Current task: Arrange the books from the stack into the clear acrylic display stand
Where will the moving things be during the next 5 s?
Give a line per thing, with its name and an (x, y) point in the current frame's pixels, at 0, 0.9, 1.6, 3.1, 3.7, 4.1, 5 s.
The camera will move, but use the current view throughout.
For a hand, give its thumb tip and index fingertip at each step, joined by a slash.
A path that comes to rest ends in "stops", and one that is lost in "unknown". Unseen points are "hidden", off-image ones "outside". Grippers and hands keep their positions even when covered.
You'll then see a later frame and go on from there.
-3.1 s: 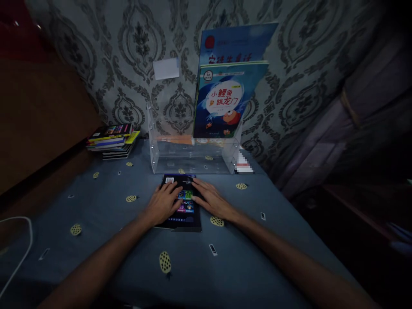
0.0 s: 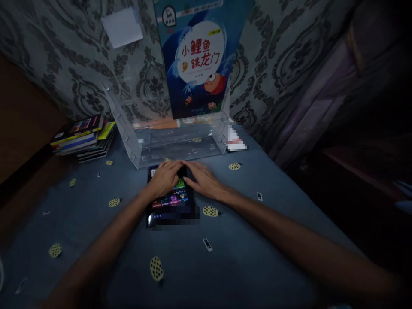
dark blue military and sports book: (171, 194) (167, 191) (170, 192) (175, 194) (179, 192) (178, 199) (178, 212)
left hand: (174, 174)/(185, 164) (187, 189)/(189, 175) (180, 207)/(179, 185) (129, 200)/(157, 186) (153, 172)/(162, 175) (158, 179)/(161, 181) (167, 188)/(173, 180)
right hand: (185, 177)/(179, 162) (190, 210)/(184, 188) (194, 220)/(185, 196) (204, 182)/(209, 192) (194, 168)/(199, 174) (195, 185)/(191, 184) (201, 196)/(192, 194)

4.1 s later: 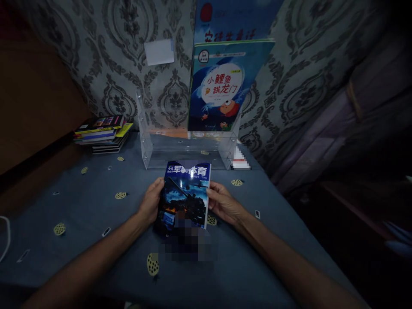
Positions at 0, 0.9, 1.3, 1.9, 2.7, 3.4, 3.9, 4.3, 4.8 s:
dark blue military and sports book: (184, 200) (183, 211) (183, 204) (176, 199) (181, 175) (196, 152) (225, 105) (224, 110) (219, 123)
left hand: (169, 179)/(169, 182) (177, 187)/(180, 182) (178, 185)/(176, 181) (161, 172)/(161, 171) (156, 163)/(158, 162) (183, 160)/(180, 149) (204, 116)/(199, 108) (202, 118)/(198, 110) (199, 128)/(193, 125)
right hand: (203, 189)/(197, 188) (207, 198)/(197, 198) (204, 188)/(200, 197) (196, 195)/(192, 198) (207, 179)/(198, 180) (218, 161)/(217, 168) (243, 116)/(239, 118) (241, 118)/(236, 121) (239, 124)/(236, 121)

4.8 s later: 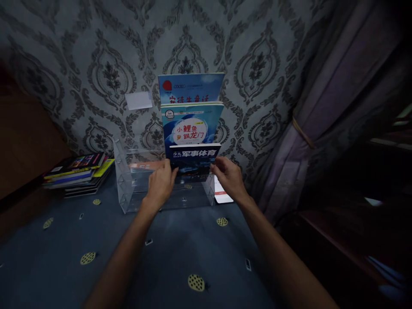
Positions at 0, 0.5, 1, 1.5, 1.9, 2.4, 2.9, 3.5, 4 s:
left hand: (176, 168)/(170, 165) (174, 166)/(170, 167) (173, 165)/(170, 171) (173, 165)/(171, 173) (173, 164)/(172, 171) (172, 163)/(172, 171) (174, 164)/(173, 171) (178, 161)/(174, 165) (121, 147)/(129, 149)
right hand: (211, 165)/(209, 161) (213, 163)/(210, 159) (212, 163)/(207, 155) (212, 164)/(207, 155) (213, 163)/(208, 156) (214, 163)/(207, 158) (215, 163)/(209, 160) (217, 161)/(212, 157) (216, 169)/(208, 185)

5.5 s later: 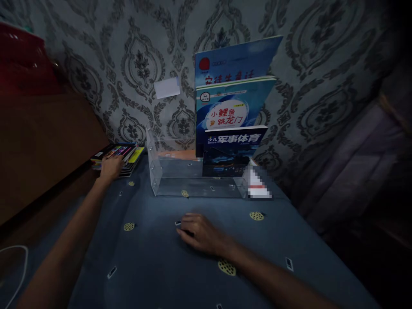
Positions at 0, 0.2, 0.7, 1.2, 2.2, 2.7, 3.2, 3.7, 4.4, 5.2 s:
black book with pink trim: (113, 152) (113, 154) (111, 154) (108, 161) (115, 200) (116, 201) (120, 225) (143, 248) (192, 250) (190, 231)
left hand: (122, 162)/(123, 160) (116, 164)/(120, 162) (116, 164)/(116, 156) (108, 174)/(113, 165) (108, 218)/(120, 204) (121, 184)/(120, 181) (130, 200)/(133, 194) (153, 218)/(158, 207) (210, 236)/(218, 232) (204, 255)/(204, 233)
right hand: (178, 230)/(184, 240) (178, 229)/(185, 240) (177, 228)/(184, 238) (177, 227)/(184, 238) (176, 227)/(183, 239) (176, 227)/(183, 239) (176, 227)/(183, 238) (178, 223)/(180, 230) (212, 208)/(207, 211) (219, 221)/(209, 219)

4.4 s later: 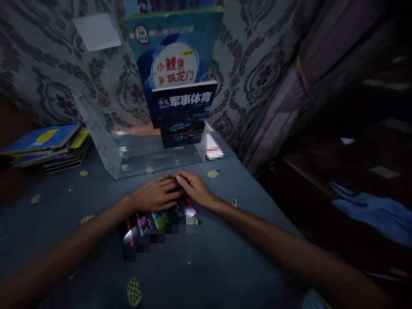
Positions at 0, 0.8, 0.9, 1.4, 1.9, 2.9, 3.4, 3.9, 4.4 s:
black book with pink trim: (156, 220) (153, 204) (153, 204) (153, 204) (154, 204) (155, 201) (153, 202) (149, 211) (151, 202)
left hand: (175, 201)/(183, 196) (172, 219)/(171, 200) (171, 219)/(171, 203) (171, 217)/(172, 207) (172, 218)/(172, 209) (168, 215)/(173, 208) (159, 201)/(158, 195) (144, 197)/(138, 193) (143, 191)/(138, 193)
right hand: (175, 177)/(171, 181) (182, 186)/(173, 187) (184, 188)/(176, 190) (184, 191)/(178, 194) (183, 192)/(179, 196) (185, 199)/(181, 202) (184, 216)/(178, 215) (183, 188)/(168, 188) (172, 174)/(159, 175)

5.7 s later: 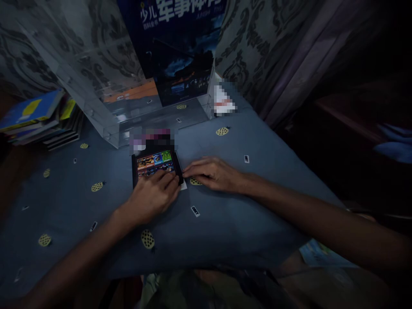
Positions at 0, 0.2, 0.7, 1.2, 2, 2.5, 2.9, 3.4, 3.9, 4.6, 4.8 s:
black book with pink trim: (156, 166) (156, 165) (155, 163) (156, 167) (158, 164) (157, 164) (157, 165) (142, 183) (140, 184) stops
left hand: (180, 185)/(178, 179) (182, 188)/(178, 180) (175, 167)/(177, 159) (169, 143)/(173, 135) (139, 152)/(143, 144) (139, 152)/(143, 144) (139, 152)/(142, 145) (146, 159)/(152, 151) (147, 161)/(153, 151) (149, 160)/(157, 150) (151, 162)/(157, 150)
right hand: (191, 174)/(181, 180) (191, 179)/(182, 183) (190, 183)/(183, 186) (192, 182)/(182, 184) (167, 146)/(163, 138) (169, 153)/(164, 144) (171, 164)/(166, 153) (161, 210)/(155, 199) (168, 180)/(159, 179) (170, 176)/(160, 174) (169, 177)/(161, 174)

